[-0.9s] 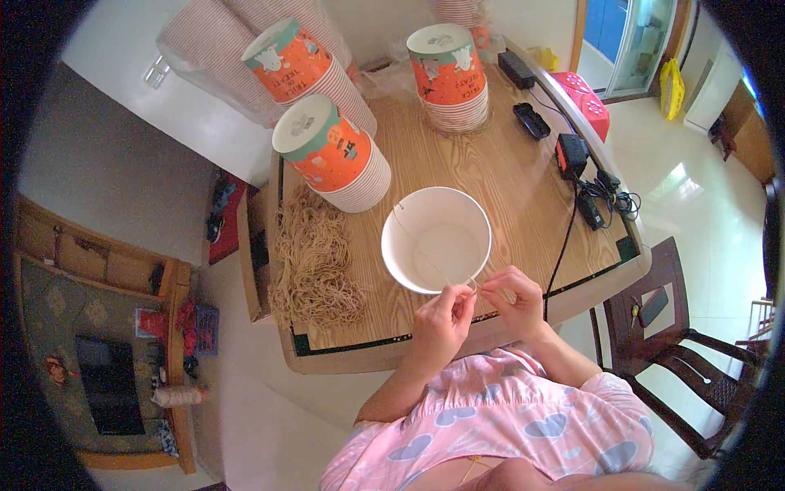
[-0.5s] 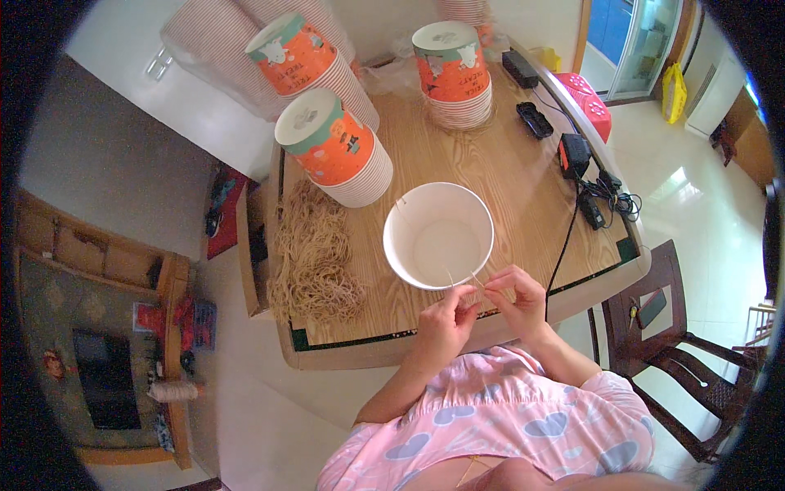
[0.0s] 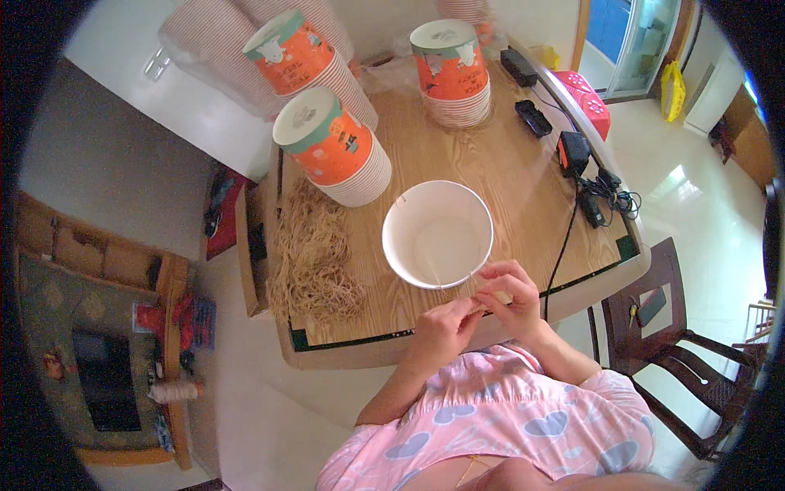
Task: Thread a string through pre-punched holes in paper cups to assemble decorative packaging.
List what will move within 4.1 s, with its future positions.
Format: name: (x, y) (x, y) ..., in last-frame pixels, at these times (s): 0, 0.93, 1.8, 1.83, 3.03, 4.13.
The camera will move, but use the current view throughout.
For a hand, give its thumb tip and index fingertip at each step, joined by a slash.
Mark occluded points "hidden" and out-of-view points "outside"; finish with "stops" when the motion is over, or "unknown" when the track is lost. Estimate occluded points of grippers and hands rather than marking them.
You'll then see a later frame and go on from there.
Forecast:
piece of tan twine: (438, 280) (448, 277) (425, 270) (425, 270) (427, 277) (413, 269)
left hand: (479, 310)/(474, 305) (473, 301)/(461, 298) (468, 308)/(472, 296) (467, 307)/(472, 293) (470, 305)/(470, 301) (459, 302)/(456, 297)
right hand: (481, 295)/(485, 289) (485, 292)/(485, 288) (482, 296)/(485, 293) (482, 296)/(485, 293) (478, 285)/(474, 289) (469, 296)/(465, 288)

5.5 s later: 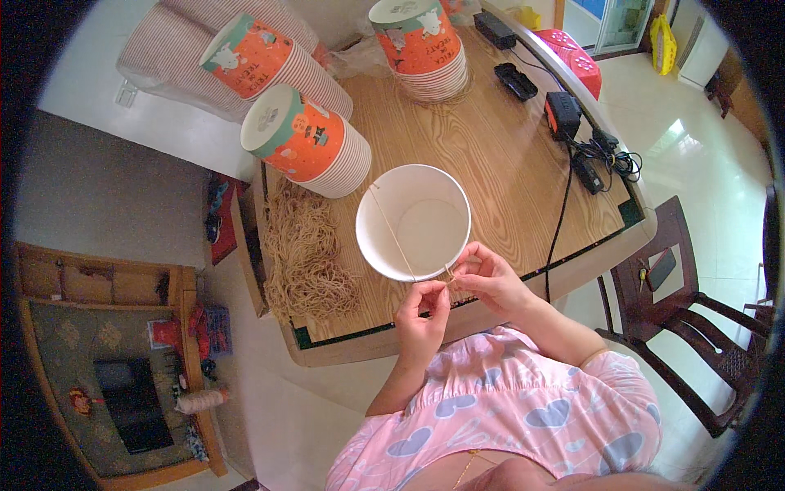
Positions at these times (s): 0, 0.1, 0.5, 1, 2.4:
right hand: (459, 279)/(460, 260) (461, 279)/(461, 260) (462, 282)/(467, 267) (462, 282)/(470, 269) (459, 297)/(458, 297)

